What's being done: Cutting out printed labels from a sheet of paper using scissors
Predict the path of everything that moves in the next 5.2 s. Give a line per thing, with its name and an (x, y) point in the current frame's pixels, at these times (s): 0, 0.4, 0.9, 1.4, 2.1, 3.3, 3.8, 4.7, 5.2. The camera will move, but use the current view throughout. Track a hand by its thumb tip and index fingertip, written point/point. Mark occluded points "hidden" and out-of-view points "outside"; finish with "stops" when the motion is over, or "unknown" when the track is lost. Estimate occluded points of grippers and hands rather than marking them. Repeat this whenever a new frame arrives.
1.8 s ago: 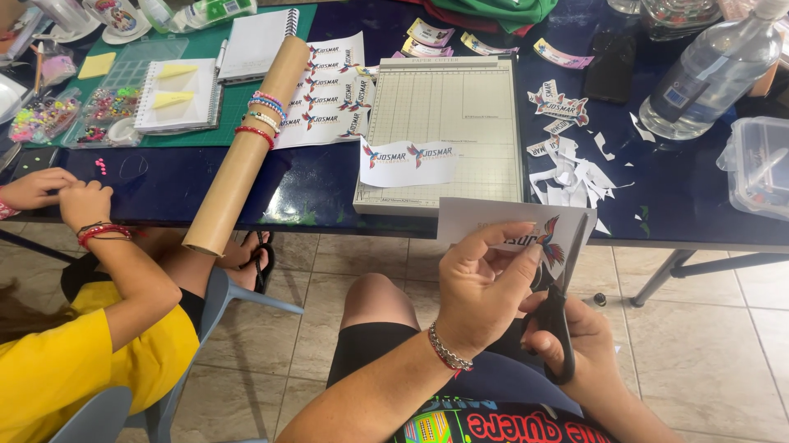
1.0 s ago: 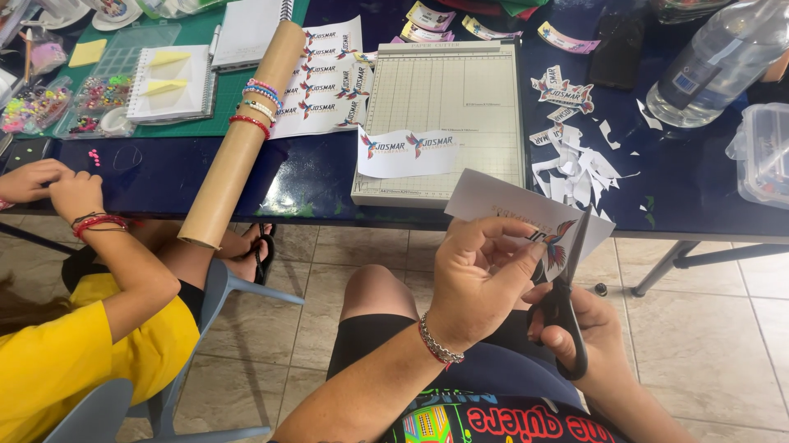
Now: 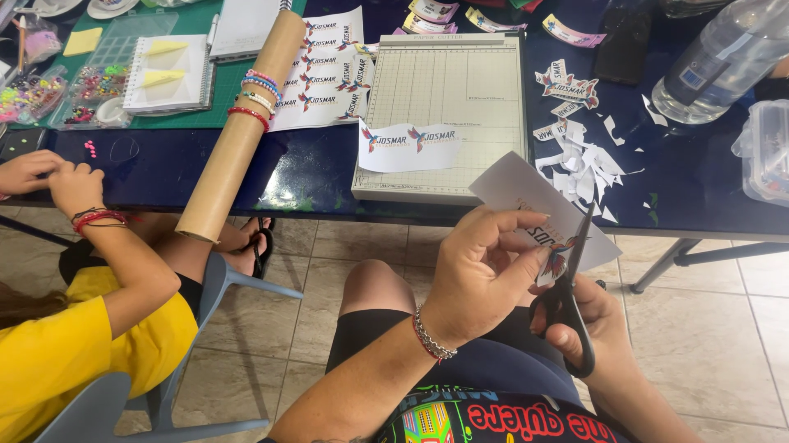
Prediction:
black-handled scissors: (566, 285) (559, 290) (564, 288) (583, 288) (594, 259) (587, 247) (602, 257) (596, 268) (594, 269)
printed JOSMAR paper label: (542, 231) (550, 219) (545, 221) (557, 237) (576, 222) (568, 168) (585, 179) (607, 185) (602, 198)
left hand: (543, 251)/(542, 222) (539, 246)/(539, 220) (541, 250)/(547, 220) (551, 254)/(549, 232) (569, 250)/(570, 223) (560, 211)/(573, 178) (576, 226)/(588, 196) (568, 215)/(556, 192) (570, 226)/(562, 196)
right hand: (555, 334)/(536, 291) (548, 339)/(533, 298) (553, 338)/(532, 297) (574, 329)/(552, 291) (576, 293)/(560, 270) (581, 286)/(552, 252) (595, 301)/(564, 261) (585, 313)/(568, 287) (591, 315)/(557, 276)

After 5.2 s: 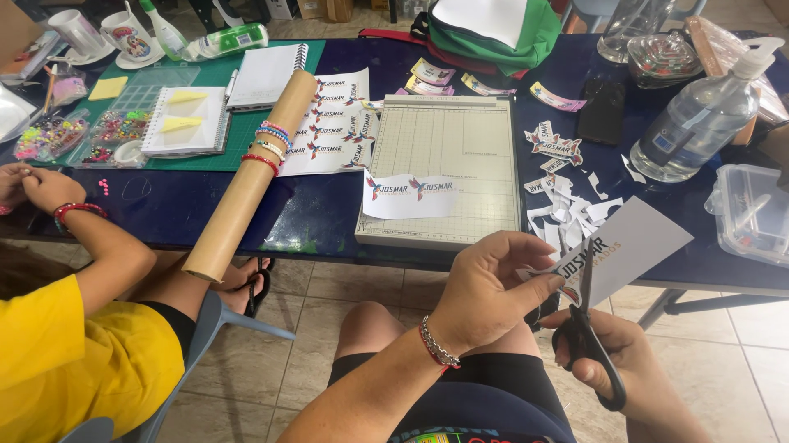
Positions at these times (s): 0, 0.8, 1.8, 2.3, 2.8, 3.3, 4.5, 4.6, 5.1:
black-handled scissors: (582, 321) (581, 310) (577, 299) (576, 298) (600, 285) (604, 288) (587, 311) (585, 314) (589, 306)
printed JOSMAR paper label: (584, 257) (577, 247) (576, 245) (568, 237) (577, 267) (577, 270) (547, 260) (546, 259) (554, 255)
left hand: (557, 282)/(548, 254) (559, 280)/(544, 254) (566, 274)/(547, 261) (553, 264)/(553, 261) (570, 296)/(569, 289) (564, 294)/(563, 287) (519, 251)/(521, 246) (518, 250)/(520, 245) (524, 255)/(525, 242)
right hand: (580, 366)/(548, 327) (574, 354)/(550, 323) (555, 334)/(544, 309) (566, 333)/(544, 313) (594, 325)/(572, 295) (599, 329)/(576, 295) (582, 357)/(570, 327) (582, 358)/(569, 328) (583, 348)/(566, 319)

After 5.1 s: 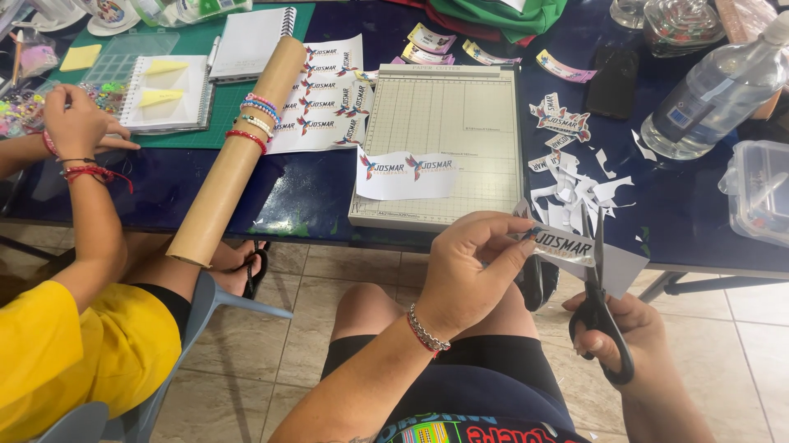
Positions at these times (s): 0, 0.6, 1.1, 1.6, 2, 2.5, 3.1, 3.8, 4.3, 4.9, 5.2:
black-handled scissors: (595, 295) (603, 279) (588, 224) (593, 280) (593, 301) (596, 305) (588, 305) (579, 299) (589, 314) (582, 308) (581, 308)
printed JOSMAR paper label: (562, 244) (572, 233) (564, 165) (564, 227) (571, 259) (580, 268) (573, 268) (566, 270) (575, 289) (572, 296) (572, 298)
left hand: (529, 244)/(531, 229) (542, 242)/(541, 223) (543, 169)/(545, 161) (544, 215)/(547, 203) (550, 245)/(555, 232) (557, 255)/(562, 242) (552, 252)/(557, 241) (557, 248)/(553, 230) (566, 265)/(561, 248) (564, 273)/(558, 256) (565, 273)/(557, 257)
right hand: (588, 340)/(570, 308) (589, 321)/(574, 293) (569, 238)/(573, 245) (590, 316)/(559, 285) (590, 343)/(558, 302) (588, 347)/(560, 304) (580, 348)/(563, 317) (567, 344)/(554, 313) (580, 347)/(553, 316) (552, 332)/(544, 307) (550, 332)/(541, 304)

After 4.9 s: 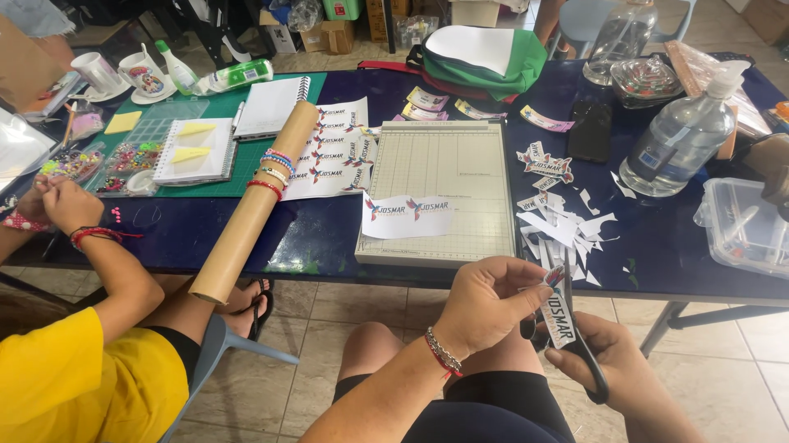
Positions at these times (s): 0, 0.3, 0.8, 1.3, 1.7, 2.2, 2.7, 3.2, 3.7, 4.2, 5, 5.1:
black-handled scissors: (573, 331) (572, 330) (574, 331) (573, 323) (573, 323) (571, 320) (574, 313) (581, 237) (585, 287) (592, 294) stops
printed JOSMAR paper label: (557, 314) (558, 316) (559, 322) (568, 319) (578, 322) (588, 321) (597, 311) (583, 212) (550, 270) (555, 291) stops
left hand: (548, 293)/(543, 278) (550, 293)/(542, 280) (553, 300)/(547, 287) (557, 297)/(553, 280) (560, 299)/(553, 290) (556, 287)/(553, 288) (561, 281)/(557, 284) (555, 199)/(552, 202) (561, 241)/(555, 234) (570, 261)/(561, 250) (573, 273)/(560, 246) (568, 272)/(557, 241)
right hand: (547, 355)/(539, 331) (546, 354)/(535, 329) (545, 355)/(534, 322) (545, 345)/(540, 323) (548, 342)/(549, 327) (549, 342)/(547, 325) (550, 333)/(549, 319) (558, 252)/(559, 252) (583, 316)/(558, 291) (587, 325)/(564, 298) (585, 321)/(569, 310) (589, 324)/(567, 296)

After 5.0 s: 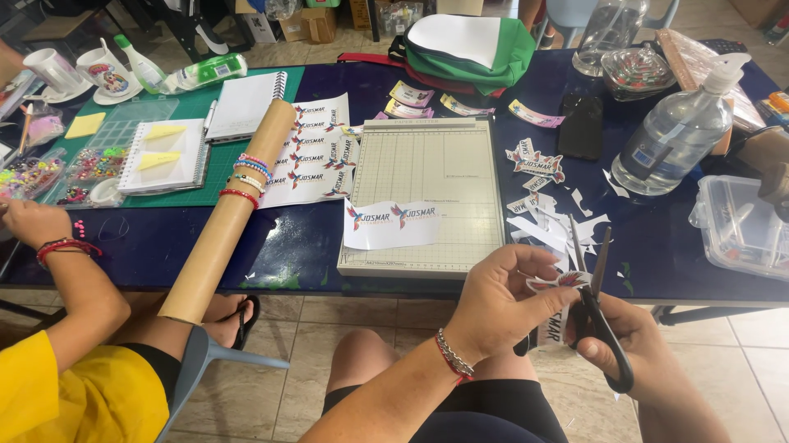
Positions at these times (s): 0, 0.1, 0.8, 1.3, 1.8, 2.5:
black-handled scissors: (590, 308) (591, 308) (584, 316) (592, 313) (598, 306) (591, 266)
printed JOSMAR paper label: (555, 314) (551, 311) (552, 279) (556, 310) (582, 307) (549, 206)
left hand: (571, 296)/(556, 264) (566, 294)/(553, 259) (554, 276)/(538, 251) (561, 293)/(552, 261) (576, 297)/(564, 284) (555, 218)/(550, 201)
right hand: (584, 344)/(566, 326) (587, 346)/(562, 312) (580, 358)/(564, 329) (588, 352)/(568, 323) (582, 335)/(568, 311) (582, 289)/(570, 286)

